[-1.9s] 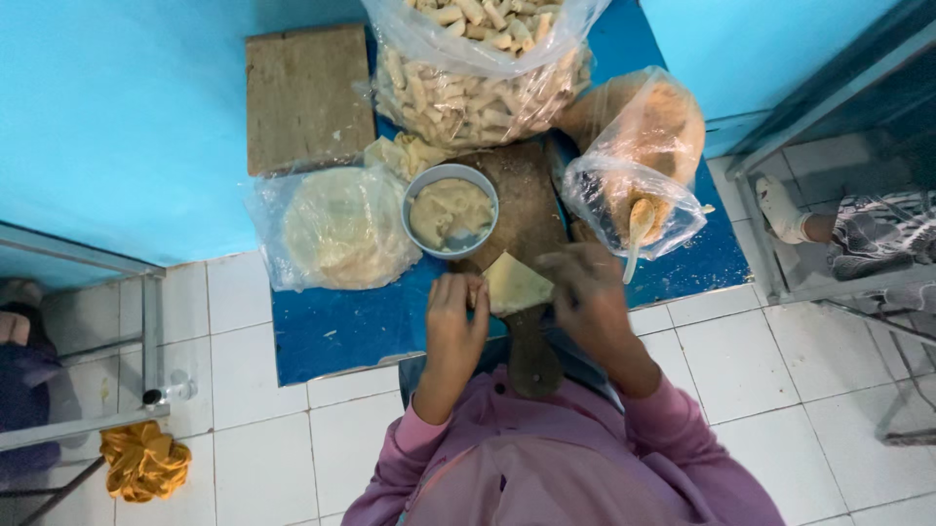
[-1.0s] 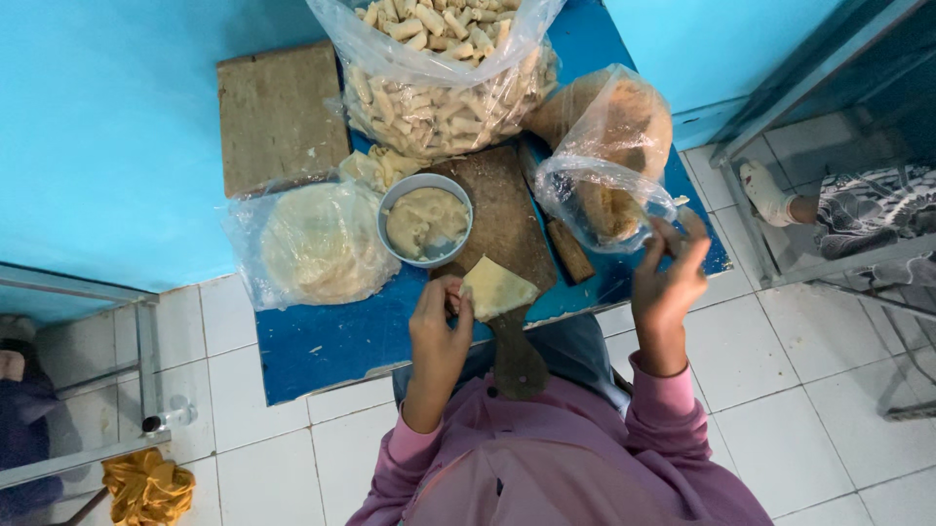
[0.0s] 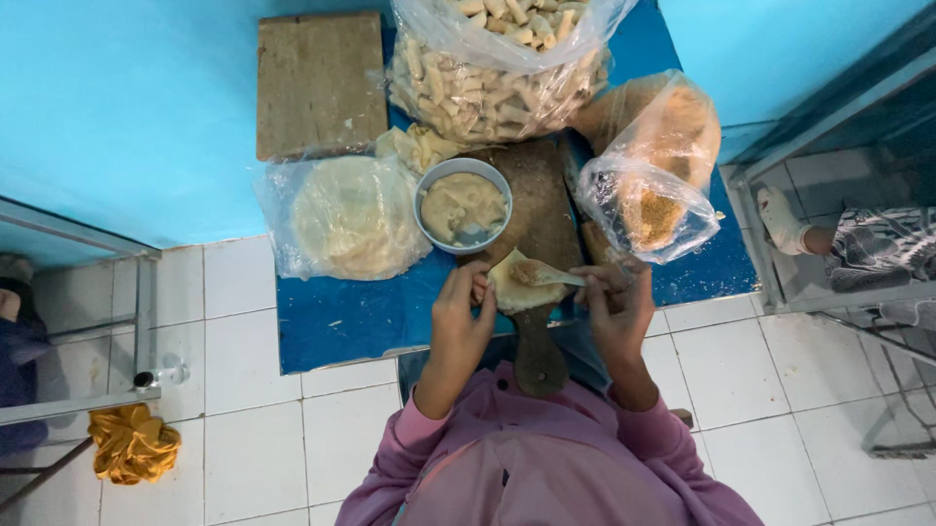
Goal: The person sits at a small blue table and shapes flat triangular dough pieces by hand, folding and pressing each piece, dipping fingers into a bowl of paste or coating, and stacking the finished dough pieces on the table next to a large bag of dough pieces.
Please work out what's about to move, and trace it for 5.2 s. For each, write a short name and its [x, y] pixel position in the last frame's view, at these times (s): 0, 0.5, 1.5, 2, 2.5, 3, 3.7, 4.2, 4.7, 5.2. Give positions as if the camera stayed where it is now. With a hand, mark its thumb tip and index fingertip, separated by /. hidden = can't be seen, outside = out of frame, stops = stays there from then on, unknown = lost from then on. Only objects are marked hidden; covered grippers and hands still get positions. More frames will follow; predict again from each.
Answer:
small plastic spoon: [547, 275] [545, 279] [542, 283] [671, 229] [660, 243] stops
left hand: [492, 285]/[486, 266] [493, 285]/[490, 268] [488, 284]/[486, 269] [505, 296]/[503, 281] [504, 296]/[508, 283] [508, 301]/[515, 287] [509, 302]/[518, 286] [511, 294]/[513, 280] [510, 301]/[513, 287] [509, 315]/[515, 288]
right hand: [591, 275]/[614, 257] [583, 292]/[596, 287] [578, 305]/[580, 306] [684, 243]/[698, 226] [553, 299]/[565, 264] [559, 293]/[566, 269] [554, 290]/[571, 252] [530, 296]/[559, 257] [535, 311]/[544, 271] [536, 293]/[534, 245]

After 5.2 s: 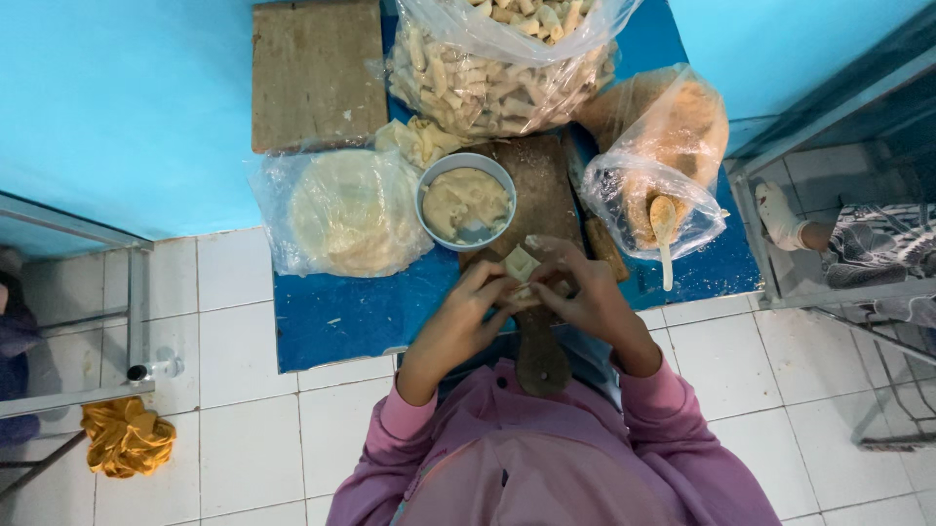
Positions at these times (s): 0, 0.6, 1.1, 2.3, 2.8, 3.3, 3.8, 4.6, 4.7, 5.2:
triangular dough wrapper: [521, 270] [517, 268] [518, 266] [517, 263] [518, 264] [514, 268] [534, 265] [568, 260] [578, 120] hidden
left hand: [509, 312]/[516, 285] [506, 293]/[513, 279] [509, 290]/[515, 277] [505, 283]/[515, 272] [509, 288]/[515, 256] [503, 275]/[503, 264] [504, 272]/[501, 244] [516, 301]/[492, 256] [507, 291]/[489, 256] [500, 280]/[490, 258]
right hand: [537, 289]/[535, 241] [530, 301]/[534, 264] [531, 288]/[531, 272] [530, 288]/[523, 250] [526, 278]/[518, 235] [523, 273]/[516, 228] [528, 245]/[537, 221] [578, 258]/[548, 188] [604, 150]/[634, 80] [522, 276]/[518, 244]

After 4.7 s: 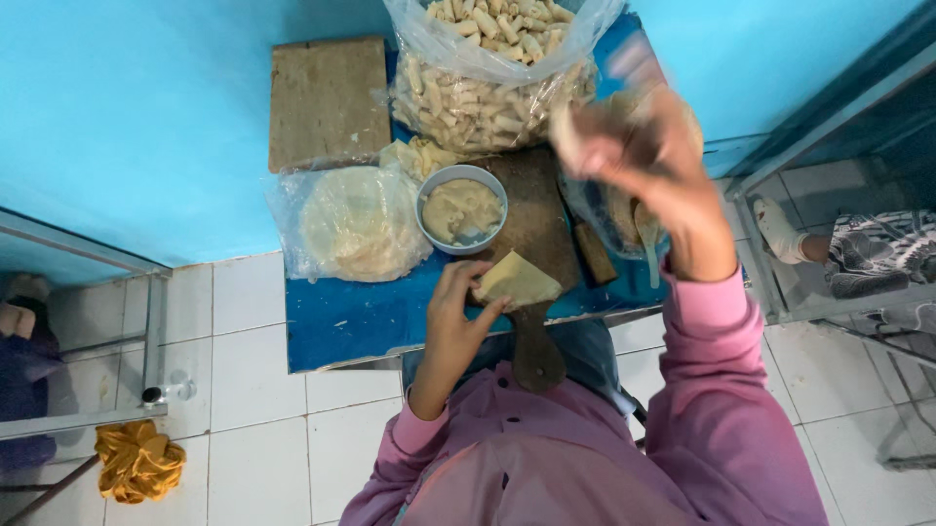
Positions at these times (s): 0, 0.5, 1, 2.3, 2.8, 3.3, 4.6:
small plastic spoon: [649, 241] [649, 241] [649, 241] [663, 225] [668, 230] [533, 283] [651, 242]
left hand: [506, 298]/[488, 265] [499, 289]/[489, 268] [485, 283]/[482, 283] [509, 275]/[502, 275] [486, 293]/[474, 278] [484, 292]/[474, 276] [498, 300]/[500, 283]
right hand: [589, 161]/[614, 97] [521, 285]/[516, 255] [508, 297]/[509, 260] [664, 233]/[682, 226] [699, 245]/[729, 240] [559, 292]/[581, 284] [538, 293]/[546, 266]

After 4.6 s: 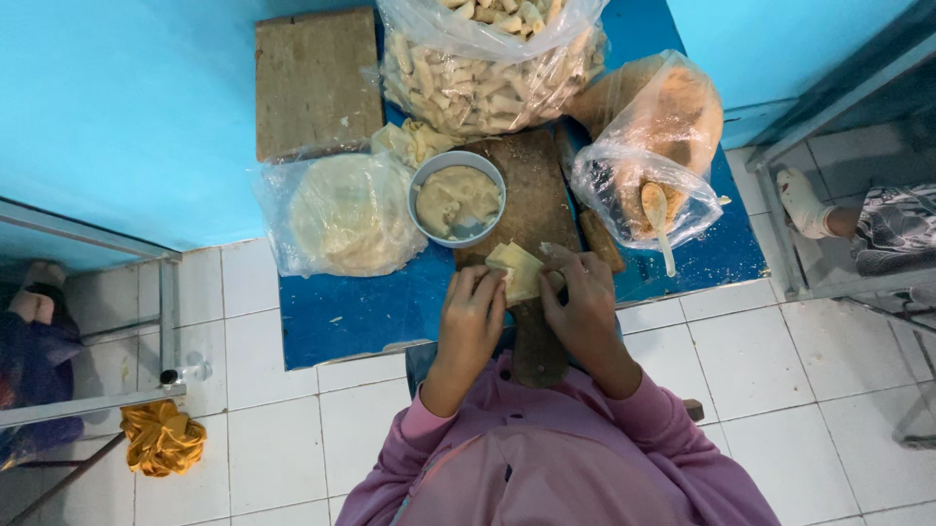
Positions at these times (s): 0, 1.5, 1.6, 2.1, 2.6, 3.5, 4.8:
triangular dough wrapper: [516, 272] [508, 264] [508, 264] [509, 262] [508, 263] [499, 259] [546, 6]
left hand: [501, 289]/[503, 271] [499, 292]/[503, 279] [498, 290]/[502, 279] [501, 290]/[502, 275] [500, 284]/[502, 275] [493, 272]/[496, 255] [525, 302]/[496, 255]
right hand: [543, 280]/[550, 253] [526, 293]/[525, 263] [524, 287]/[521, 268] [521, 288]/[513, 259] [521, 279]/[513, 232] [512, 267]/[501, 235] [603, 138]/[621, 101]

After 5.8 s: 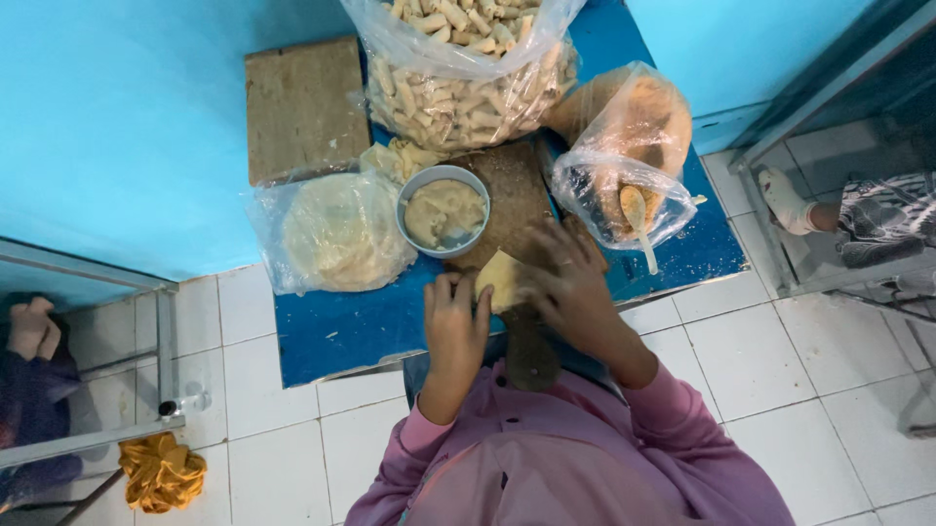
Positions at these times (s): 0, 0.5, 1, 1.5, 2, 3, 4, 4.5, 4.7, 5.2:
small plastic spoon: [641, 226] [641, 226] [641, 226] [641, 226] [653, 217] [639, 230] [651, 214] [629, 211] stops
left hand: [490, 291]/[476, 273] [481, 285]/[476, 282] [478, 282]/[473, 281] [478, 284]/[473, 281] [478, 285]/[472, 280] [480, 288]/[471, 285] [494, 284]/[495, 280] stops
right hand: [523, 295]/[517, 268] [493, 308]/[505, 257] [491, 308]/[515, 258] [590, 253]/[606, 228] [648, 224]/[678, 214] [688, 237]/[708, 224] [663, 243]/[677, 237] [546, 308]/[547, 261] [549, 298]/[545, 266] [556, 299]/[543, 266]

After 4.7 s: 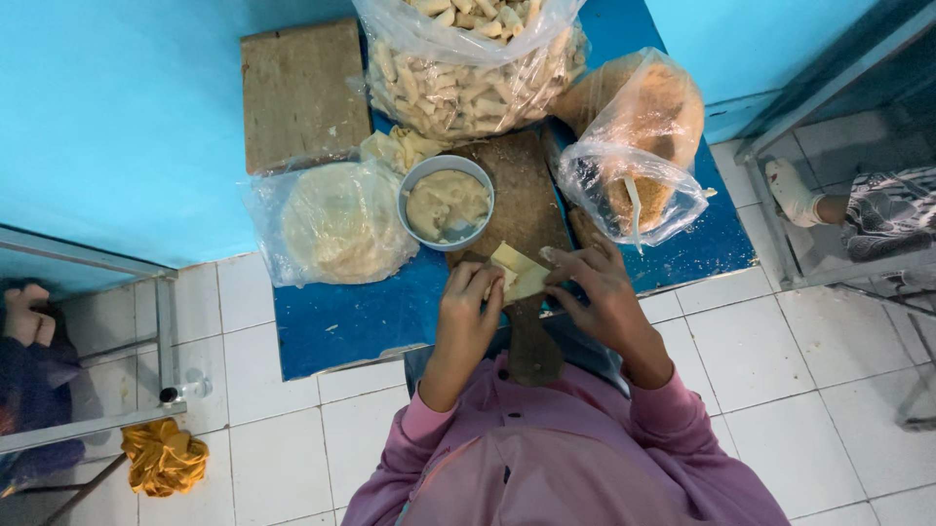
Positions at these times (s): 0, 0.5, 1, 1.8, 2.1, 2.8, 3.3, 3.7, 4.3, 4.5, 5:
left hand: [498, 283]/[499, 274] [501, 285]/[502, 272] [500, 284]/[502, 271] [502, 286]/[507, 272] [502, 286]/[505, 272] [504, 289]/[507, 274] [502, 303]/[505, 281] [504, 300]/[508, 281] [504, 286]/[506, 276] stops
right hand: [552, 291]/[549, 259] [560, 292]/[547, 259] [557, 286]/[545, 260] [530, 283]/[540, 261] [526, 292]/[538, 261] [525, 302]/[532, 266] [532, 301]/[526, 264] [530, 289]/[527, 263] [534, 281]/[518, 241] [531, 280]/[517, 242] [528, 291]/[519, 254]

